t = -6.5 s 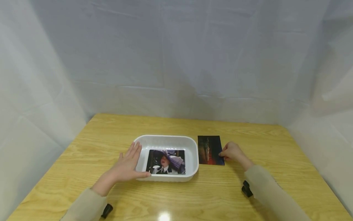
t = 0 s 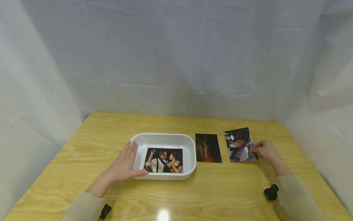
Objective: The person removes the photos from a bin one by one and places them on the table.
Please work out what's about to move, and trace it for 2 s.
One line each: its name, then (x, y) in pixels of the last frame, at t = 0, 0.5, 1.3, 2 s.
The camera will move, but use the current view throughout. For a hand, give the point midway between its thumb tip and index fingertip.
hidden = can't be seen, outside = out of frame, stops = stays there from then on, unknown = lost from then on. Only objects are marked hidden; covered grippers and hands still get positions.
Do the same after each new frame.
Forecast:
right hand: (245, 147) (244, 153) (241, 148) (210, 140)

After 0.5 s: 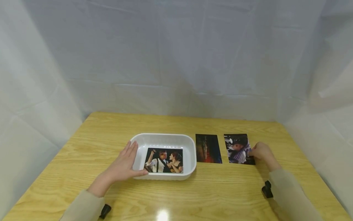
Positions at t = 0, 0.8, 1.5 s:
right hand: (244, 153) (241, 148) (211, 141)

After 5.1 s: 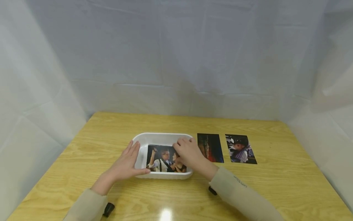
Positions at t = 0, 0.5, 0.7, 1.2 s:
photo of dancing couple: (167, 158) (169, 157) (171, 158) (172, 150)
right hand: (170, 152) (174, 148) (175, 145) (182, 143)

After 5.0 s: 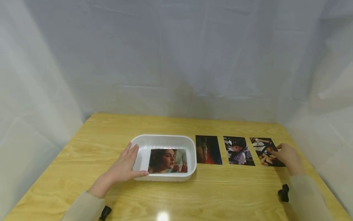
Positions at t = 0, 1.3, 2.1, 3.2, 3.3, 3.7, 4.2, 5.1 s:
close-up photo of woman's face: (168, 161) (168, 161) (168, 161) (169, 160) (169, 159) (169, 155) (171, 145) (216, 172)
right hand: (264, 149) (177, 147) (164, 160) (167, 156) (167, 155) (166, 145) (178, 136) (222, 168)

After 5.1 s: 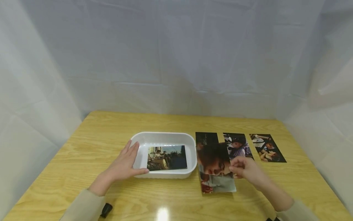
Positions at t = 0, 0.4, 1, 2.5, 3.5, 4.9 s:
close-up photo of woman's face: (216, 168) (217, 185) (216, 188) (213, 193) stops
right hand: (222, 165) (222, 177) (220, 182) (176, 156) (165, 157) (164, 152)

